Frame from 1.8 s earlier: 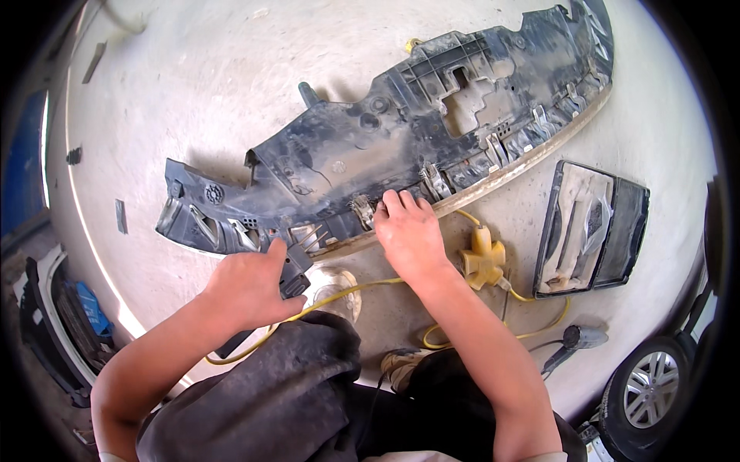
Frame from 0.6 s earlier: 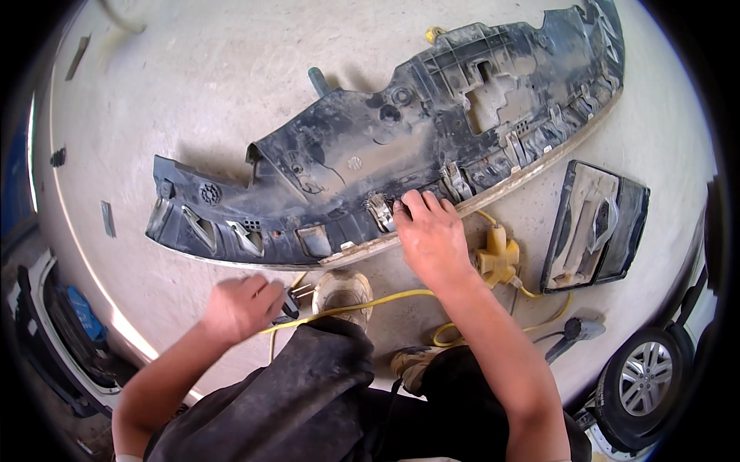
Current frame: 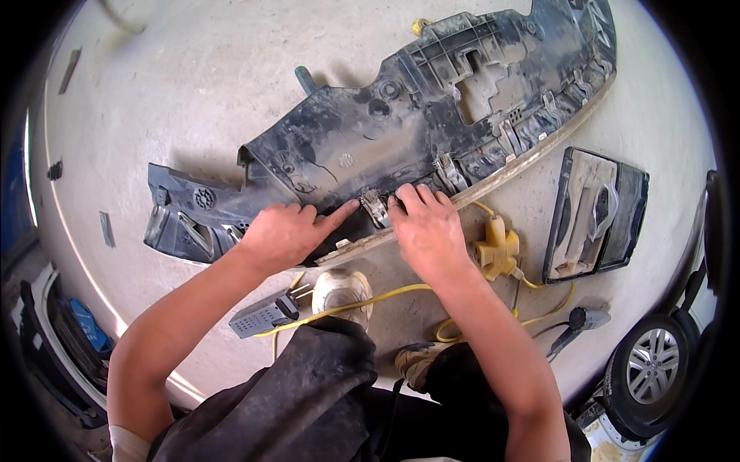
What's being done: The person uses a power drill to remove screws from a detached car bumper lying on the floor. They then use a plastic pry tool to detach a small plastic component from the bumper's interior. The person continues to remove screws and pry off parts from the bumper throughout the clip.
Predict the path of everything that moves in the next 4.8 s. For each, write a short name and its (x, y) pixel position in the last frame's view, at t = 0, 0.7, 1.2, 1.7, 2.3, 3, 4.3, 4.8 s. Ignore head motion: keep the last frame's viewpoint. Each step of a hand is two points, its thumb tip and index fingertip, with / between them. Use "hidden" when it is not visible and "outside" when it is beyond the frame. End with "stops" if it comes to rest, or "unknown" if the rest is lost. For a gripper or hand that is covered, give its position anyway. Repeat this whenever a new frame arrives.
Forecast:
left hand: (306, 231)/(351, 206) (307, 233)/(353, 209) (311, 233)/(354, 209) (298, 243)/(283, 252) (322, 230)/(325, 218) (275, 153)/(261, 122) (282, 136)/(272, 122) (294, 327)/(271, 290)
right hand: (404, 222)/(401, 212) (404, 222)/(400, 214) (403, 222)/(400, 213) (404, 221)/(399, 211) (403, 221)/(399, 213) (391, 241)/(380, 218) (383, 246)/(377, 229) (385, 246)/(378, 227)

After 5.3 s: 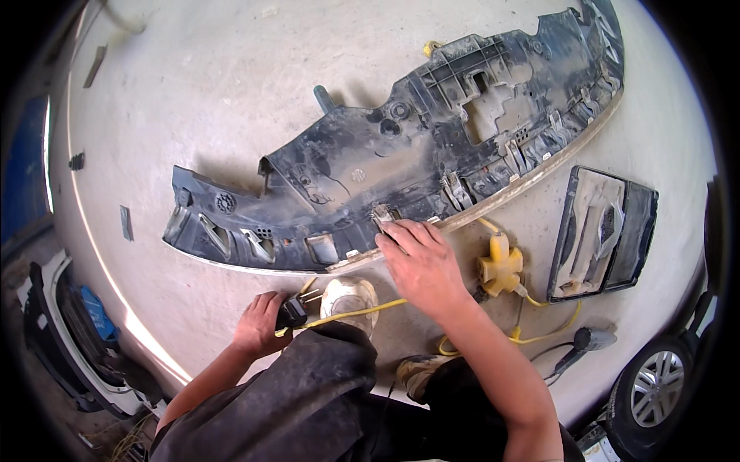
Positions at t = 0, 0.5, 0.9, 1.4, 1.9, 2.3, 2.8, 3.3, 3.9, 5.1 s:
gray hot stapler gun with two metal prongs: (287, 313) (272, 319) (299, 276) (323, 266) (333, 267) (338, 266) stops
left hand: (290, 332)/(283, 292) (281, 337)/(264, 300) (304, 305)/(286, 255) (323, 289)/(299, 244) (327, 289)/(303, 241) (330, 291)/(306, 242) (329, 290)/(304, 242) (328, 288)/(304, 241) (331, 287)/(308, 241) (324, 287)/(307, 235)
right hand: (394, 258)/(387, 239) (394, 261)/(386, 240) (423, 239)/(424, 212) (422, 239)/(422, 209) stops

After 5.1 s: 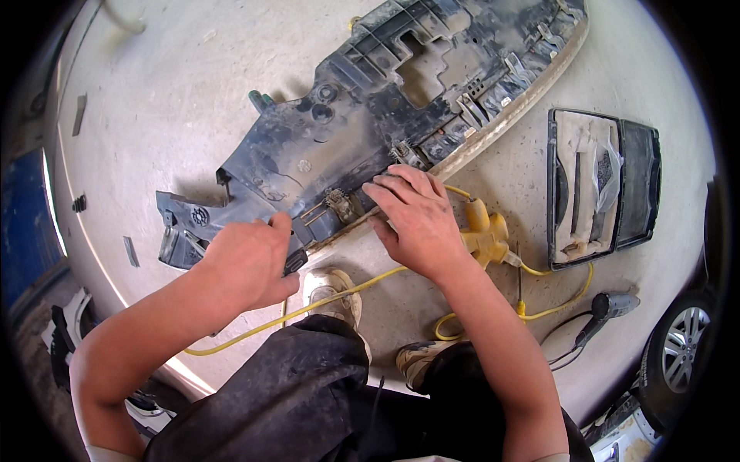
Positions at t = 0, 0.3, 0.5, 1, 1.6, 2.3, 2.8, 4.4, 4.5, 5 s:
gray hot stapler gun with two metal prongs: (295, 256) (298, 257) (296, 257) (298, 257) (308, 254) (307, 252) (312, 250) hidden hidden (242, 338)
left hand: (291, 281)/(269, 233) (296, 281)/(271, 233) (295, 280)/(271, 229) (296, 281)/(273, 231) (309, 276)/(277, 236) (302, 275)/(278, 234) (305, 273)/(282, 235) stops

